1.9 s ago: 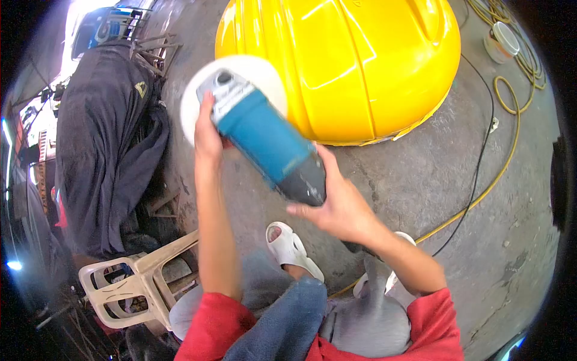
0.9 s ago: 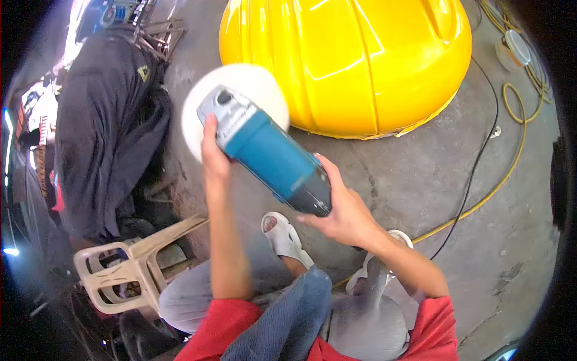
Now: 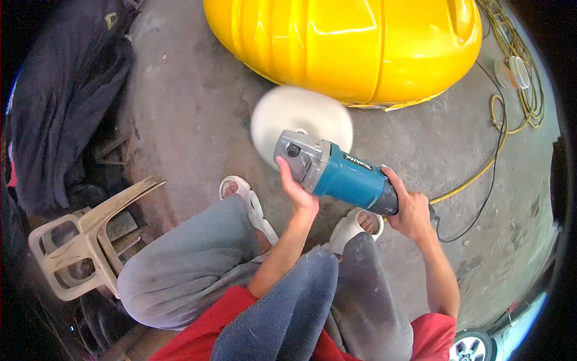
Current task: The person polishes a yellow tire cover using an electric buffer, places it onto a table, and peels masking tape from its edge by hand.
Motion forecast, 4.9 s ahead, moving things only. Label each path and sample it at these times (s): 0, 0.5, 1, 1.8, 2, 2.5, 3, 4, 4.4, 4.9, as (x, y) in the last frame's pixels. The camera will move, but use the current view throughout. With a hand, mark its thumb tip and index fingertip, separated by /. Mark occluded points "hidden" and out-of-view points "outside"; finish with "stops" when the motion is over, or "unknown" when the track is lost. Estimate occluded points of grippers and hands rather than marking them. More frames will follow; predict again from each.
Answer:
blue electric buffer with white pad: (332, 169) (369, 160) (391, 61) outside outside (341, 174) (288, 151) (220, 77) (222, 107) (208, 35)
left hand: (275, 160)/(295, 144) (326, 136)/(332, 124) outside outside outside (281, 155)/(298, 139) (234, 142)/(255, 127) (176, 63)/(195, 60) (185, 89)/(207, 86) outside/(192, 0)
right hand: (391, 211)/(387, 168) (408, 230)/(430, 178) (383, 197)/(427, 126) (412, 104)/(435, 58) (404, 90)/(412, 50) (389, 231)/(400, 183) (353, 202)/(345, 154) (262, 142)/(274, 92) (271, 166)/(281, 116) (218, 101)/(252, 46)

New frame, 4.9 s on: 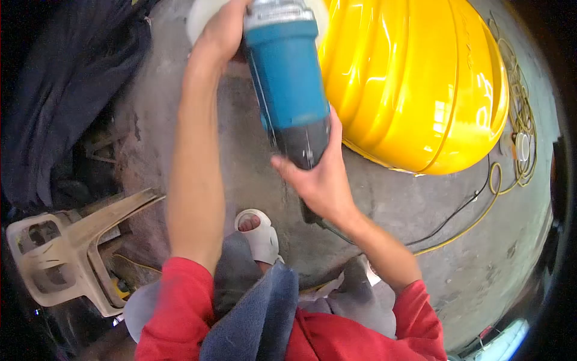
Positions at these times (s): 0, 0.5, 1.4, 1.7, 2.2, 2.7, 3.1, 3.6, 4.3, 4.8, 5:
blue electric buffer with white pad: (284, 63) (263, 116) (334, 204) (330, 198) (317, 179) (350, 214) (376, 228) (363, 210) (386, 210) (433, 98) (425, 143)
left hand: outside (210, 78)/(235, 72) (288, 195)/(307, 174) (277, 187)/(295, 168) (264, 159)/(285, 140) (307, 203)/(323, 186) (331, 211)/(343, 184) (350, 199)/(345, 177) (418, 170)/(372, 156) (476, 22)/outside (451, 50)/(395, 61)
right hand: (281, 159)/(337, 102) (307, 202)/(335, 140) (381, 253)/(388, 218) (373, 249)/(381, 211) (359, 237)/(378, 197) (389, 256)/(397, 226) (399, 272)/(422, 240) (371, 264)/(395, 223) (362, 279)/(394, 231) (402, 201)/(422, 145) (386, 259)/(417, 194)

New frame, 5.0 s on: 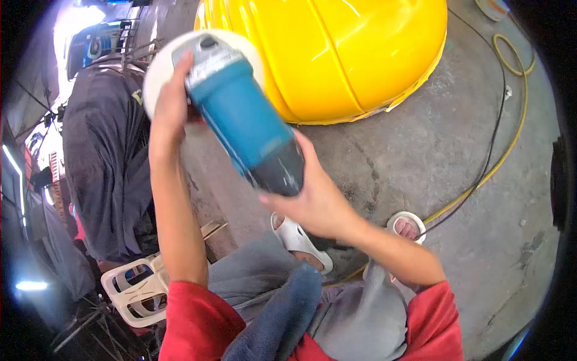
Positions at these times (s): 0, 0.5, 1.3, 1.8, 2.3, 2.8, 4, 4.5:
blue electric buffer with white pad: (230, 101) (232, 91) (332, 188) (314, 185) (281, 184) (241, 162) (232, 182) (183, 110)
left hand: (185, 55)/(207, 74) (186, 41)/(207, 57) (283, 189)/(301, 169) (265, 192)/(286, 172) (233, 187)/(253, 169) (198, 151)/(220, 152) (194, 175)/(211, 163) (149, 77)/(165, 76)
right hand: (268, 198)/(299, 130) (266, 186)/(298, 120) (401, 220)/(384, 178) (386, 206)/(368, 167) (352, 216)/(335, 172) (294, 222)/(302, 168) (284, 236)/(291, 188) (209, 170)/(231, 114)

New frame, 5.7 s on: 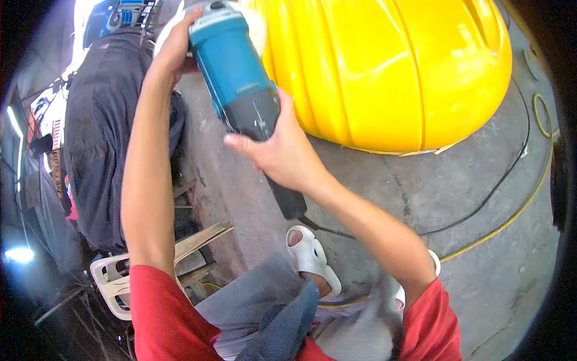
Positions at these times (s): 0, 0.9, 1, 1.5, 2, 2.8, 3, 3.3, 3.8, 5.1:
blue electric buffer with white pad: (230, 68) (380, 225) (370, 222) (266, 170) (223, 134) (198, 115) (200, 99) (186, 93) (193, 73) (290, 32)
left hand: (201, 11)/(208, 27) (331, 218)/(358, 200) (320, 214)/(347, 194) (229, 167)/(250, 151) (200, 134)/(216, 121) (172, 92)/(204, 92) (176, 71)/(207, 72) (162, 65)/(196, 63) (174, 42)/(201, 44) outside/(279, 5)
right hand: (231, 139)/(278, 92) (438, 275)/(436, 232) (430, 267)/(427, 226) (330, 215)/(310, 167) (257, 184)/(251, 140) (209, 174)/(236, 133) (193, 166)/(232, 130) (181, 151)/(224, 114) (183, 137)/(227, 96) (246, 177)/(334, 131)

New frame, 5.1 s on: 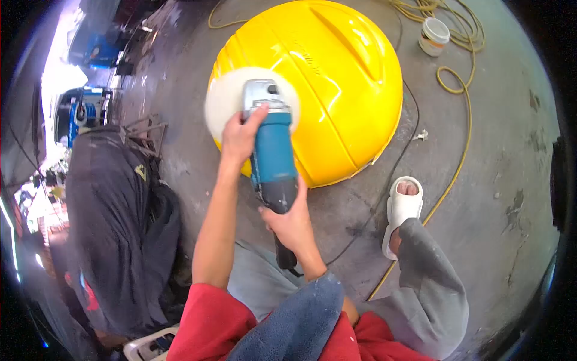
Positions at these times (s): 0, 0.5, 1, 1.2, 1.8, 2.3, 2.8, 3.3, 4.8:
blue electric buffer with white pad: (269, 135) (261, 107) (256, 94) (267, 93) (264, 150) (313, 146) (316, 142) (296, 143) (340, 193)
left hand: (263, 107)/(256, 117) (253, 72)/(251, 86) (247, 60)/(245, 79) (255, 59)/(255, 73) (264, 124)/(262, 125) (337, 126)/(311, 118) (342, 128)/(311, 109) (310, 129)/(293, 115) (315, 192)/(329, 192)
right hand: (268, 207)/(301, 175) (268, 168)/(295, 136) (260, 150)/(282, 122) (263, 154)/(299, 123) (248, 215)/(291, 191) (271, 209)/(318, 196) (268, 205)/(311, 189) (248, 221)/(299, 197) (406, 247)/(392, 197)

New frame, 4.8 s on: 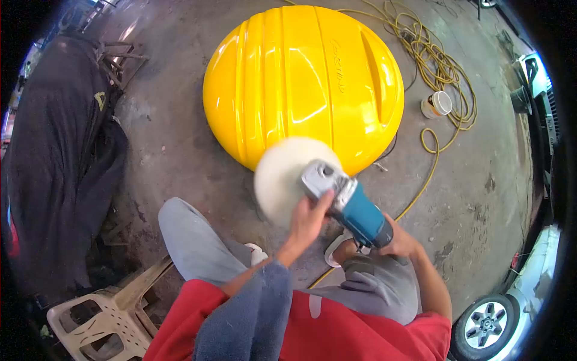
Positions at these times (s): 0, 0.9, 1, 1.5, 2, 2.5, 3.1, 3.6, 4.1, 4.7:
blue electric buffer with white pad: (338, 197) (320, 230) (305, 227) (289, 225) (284, 221) (422, 210) (412, 267) (403, 267) stops
left hand: (327, 190)/(328, 193) (280, 225)/(308, 218) (265, 224)/(291, 214) (253, 219)/(273, 212) (238, 218)/(261, 202) (400, 174)/(404, 178) (265, 195)/(269, 200) (262, 177)/(271, 176) (259, 180)/(268, 178) (238, 173)/(244, 170)
right hand: (378, 255)/(374, 213) (372, 259)/(367, 224) (358, 254)/(354, 222) (332, 247)/(330, 214) (336, 266)/(335, 225) (406, 262)/(403, 224) (390, 267)/(403, 270) (379, 266)/(390, 278) (379, 265)/(393, 274) (376, 282)/(386, 282)

